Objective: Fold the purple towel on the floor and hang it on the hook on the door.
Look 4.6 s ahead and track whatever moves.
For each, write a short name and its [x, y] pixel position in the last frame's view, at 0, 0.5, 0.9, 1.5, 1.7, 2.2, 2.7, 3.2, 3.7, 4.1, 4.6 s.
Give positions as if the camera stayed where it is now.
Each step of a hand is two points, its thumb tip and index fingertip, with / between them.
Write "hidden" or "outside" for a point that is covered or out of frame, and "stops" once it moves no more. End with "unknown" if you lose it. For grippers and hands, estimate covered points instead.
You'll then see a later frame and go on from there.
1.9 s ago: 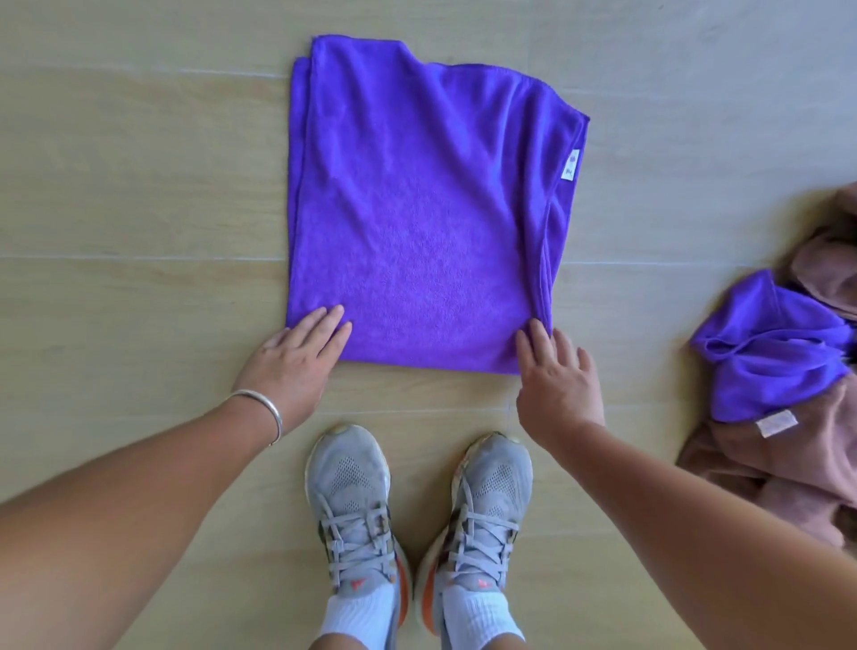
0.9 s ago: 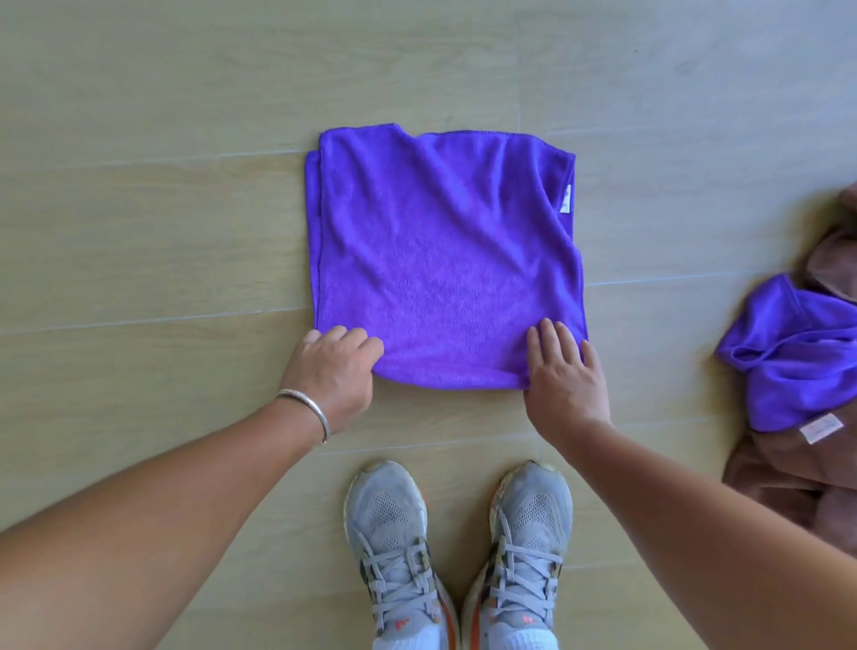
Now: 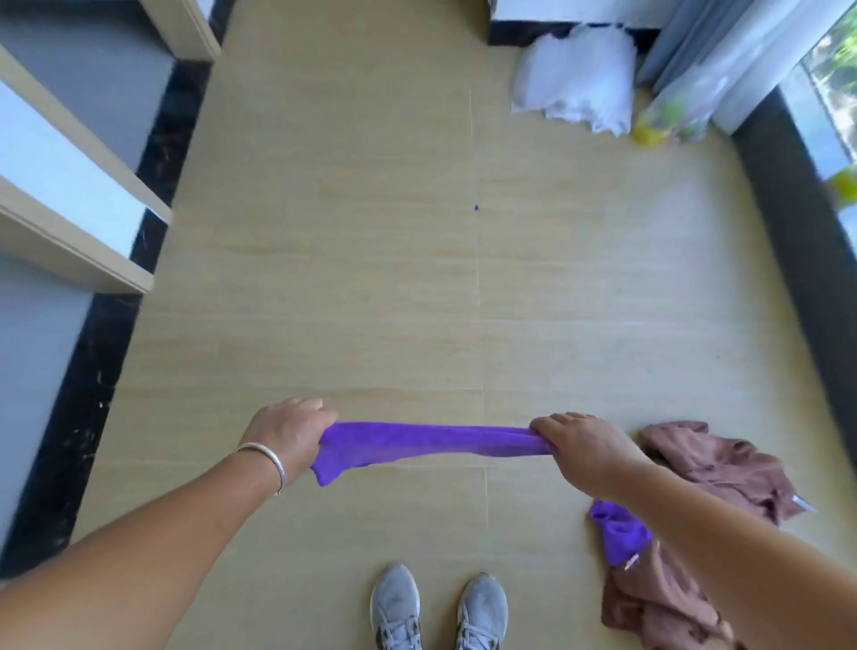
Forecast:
purple towel: [431, 440] [397, 125] hidden hidden hidden hidden hidden outside outside outside outside
left hand: [310, 433]/[322, 428] outside unknown
right hand: [557, 438]/[534, 432] outside unknown

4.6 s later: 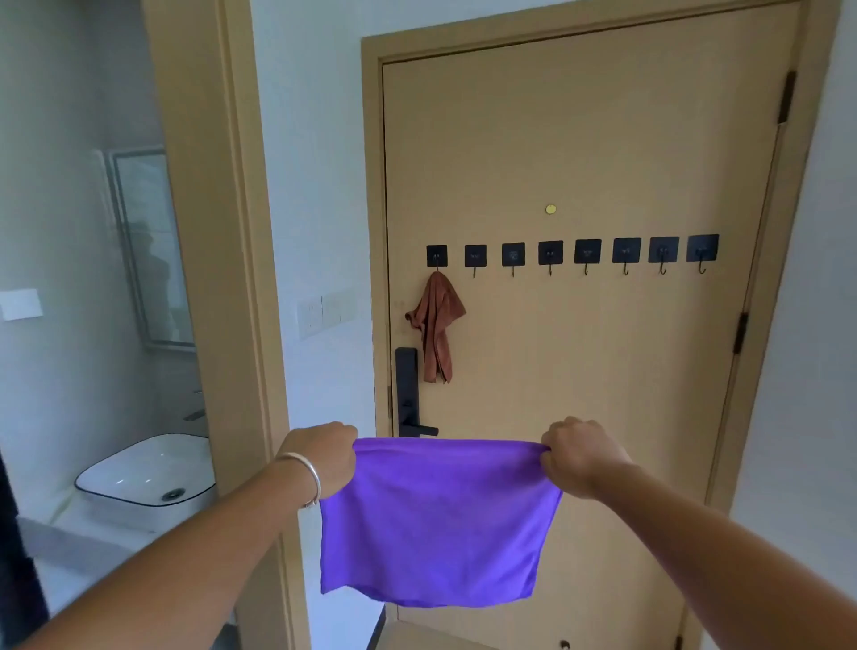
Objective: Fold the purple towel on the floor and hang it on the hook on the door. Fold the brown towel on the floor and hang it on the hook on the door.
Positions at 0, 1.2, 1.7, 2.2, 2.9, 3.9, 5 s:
purple towel: [437, 520] [464, 341] [471, 324] [468, 332] [471, 319] hidden hidden
left hand: [340, 441]/[342, 453] [422, 296]/[435, 294] [440, 271]/[459, 266] [465, 300]/[466, 297] [482, 280]/[487, 274] [637, 343]/[657, 319] outside
right hand: [552, 448]/[555, 457] [509, 294]/[502, 295] [497, 270]/[485, 264] [483, 302]/[482, 295] [501, 292]/[499, 289] [653, 367]/[686, 347] unknown

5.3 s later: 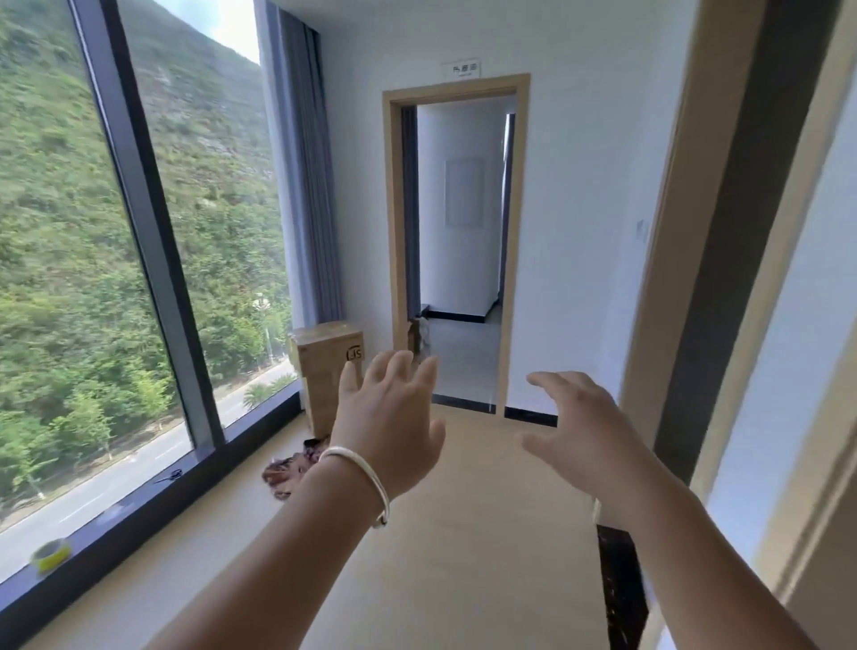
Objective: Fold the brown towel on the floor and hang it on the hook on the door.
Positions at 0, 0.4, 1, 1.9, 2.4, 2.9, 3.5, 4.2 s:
left hand: [446, 410]/[436, 352] [520, 381]/[516, 338] [524, 306]/[525, 281] [544, 285]/[540, 269] [538, 288]/[532, 277] [511, 271]/[506, 264] [462, 273]/[451, 266] [384, 295]/[369, 294]
right hand: [520, 429]/[527, 369] [578, 407]/[584, 366] [564, 321]/[574, 299] [566, 296]/[572, 285] [559, 291]/[563, 283] [530, 274]/[533, 268] [477, 271]/[473, 267] [405, 292]/[396, 289]

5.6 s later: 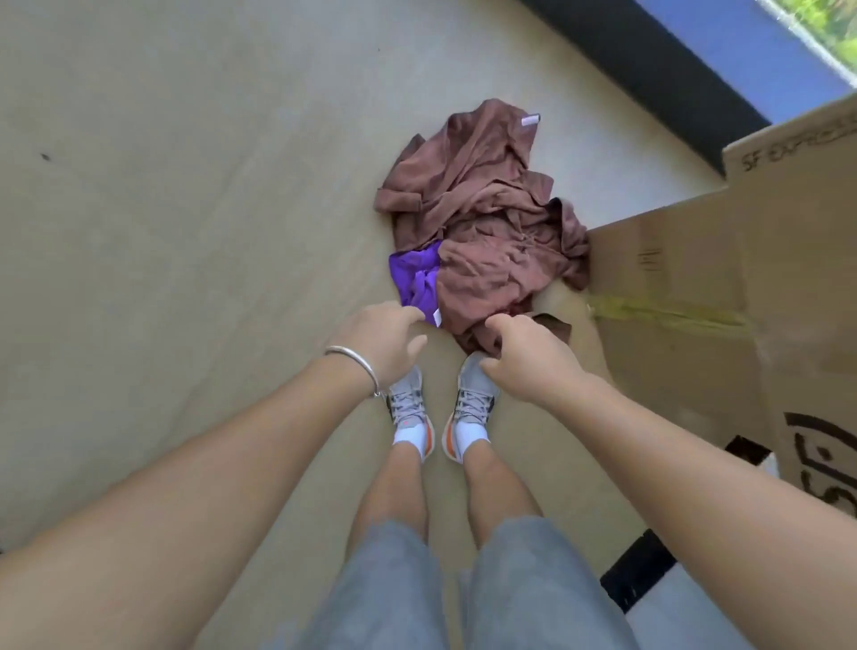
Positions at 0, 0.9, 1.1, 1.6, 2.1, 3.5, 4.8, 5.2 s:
brown towel: [489, 279] [482, 267] [481, 258] [354, 129] outside [254, 384] outside [225, 382]
left hand: [420, 336]/[418, 316] [454, 282]/[458, 276] [445, 256]/[450, 252] [335, 79]/[348, 66] outside [261, 457]/[261, 457] outside [238, 516]/[241, 513]
right hand: [482, 360]/[489, 328] [463, 310]/[477, 281] [458, 279]/[470, 273] [326, 123]/[335, 79] outside [328, 414]/[327, 405] [51, 288]/[69, 279] [364, 364]/[365, 360]

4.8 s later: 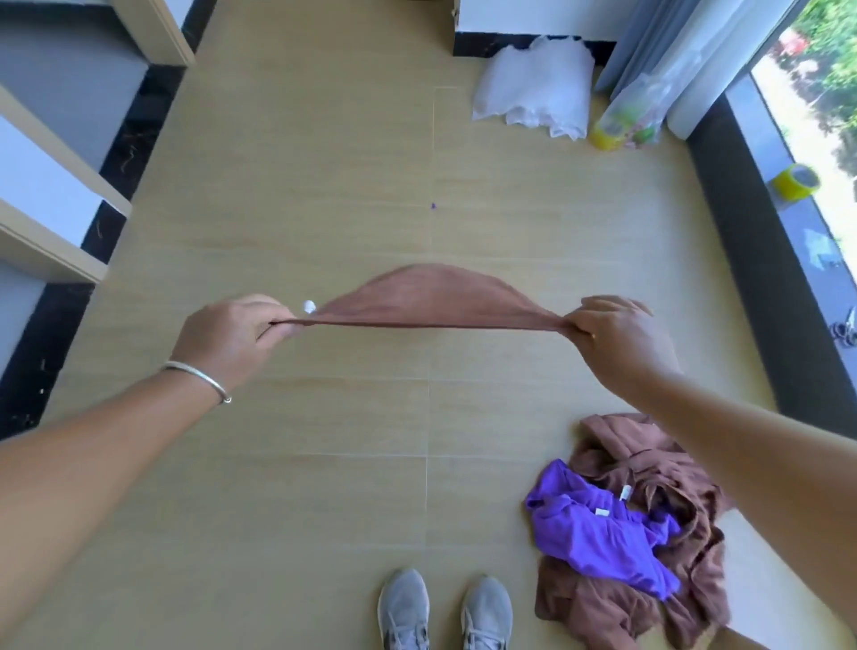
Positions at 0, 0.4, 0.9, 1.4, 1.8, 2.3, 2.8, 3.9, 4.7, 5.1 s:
brown towel: [431, 299] [433, 425] [432, 458] [439, 451] [437, 387] [435, 384] [441, 391] hidden hidden hidden
left hand: [294, 324]/[292, 328] [324, 524]/[329, 524] [355, 425]/[359, 424] [414, 460]/[414, 433] [411, 390]/[406, 364] [394, 448]/[392, 427] [375, 432]/[376, 428] unknown
right hand: [564, 329]/[569, 332] [537, 533]/[540, 531] [505, 427]/[511, 431] [473, 455]/[469, 430] [472, 383]/[472, 357] [475, 448]/[471, 420] [495, 432]/[497, 420] unknown

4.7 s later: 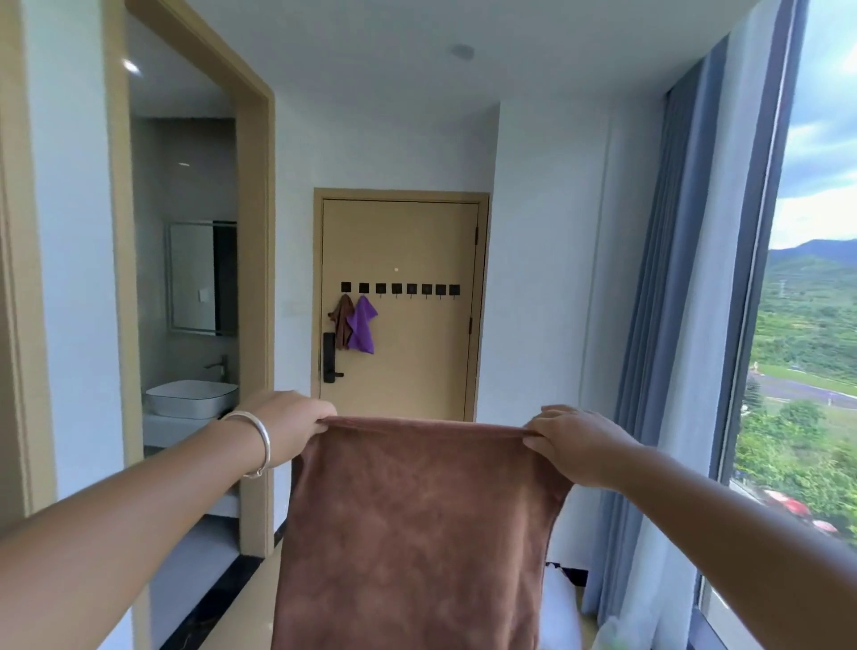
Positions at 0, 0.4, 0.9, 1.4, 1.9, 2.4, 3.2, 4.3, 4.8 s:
brown towel: [418, 536] [338, 450] [310, 424] [346, 375] [338, 359] [334, 343] [359, 334] [374, 314] [376, 325]
left hand: [330, 412]/[323, 431] [270, 369]/[257, 386] [257, 358]/[250, 371] [299, 328]/[295, 336] [306, 320]/[299, 325] [306, 312]/[301, 316] [338, 308]/[336, 312] [361, 293]/[370, 292] [373, 311]/[379, 309]
right hand: [524, 430]/[518, 435] [418, 368]/[424, 376] [377, 360]/[382, 370] [388, 325]/[390, 332] [377, 324]/[381, 332] [369, 312]/[372, 318] [386, 309]/[387, 315] [390, 293]/[385, 291] [383, 310]/[382, 306]

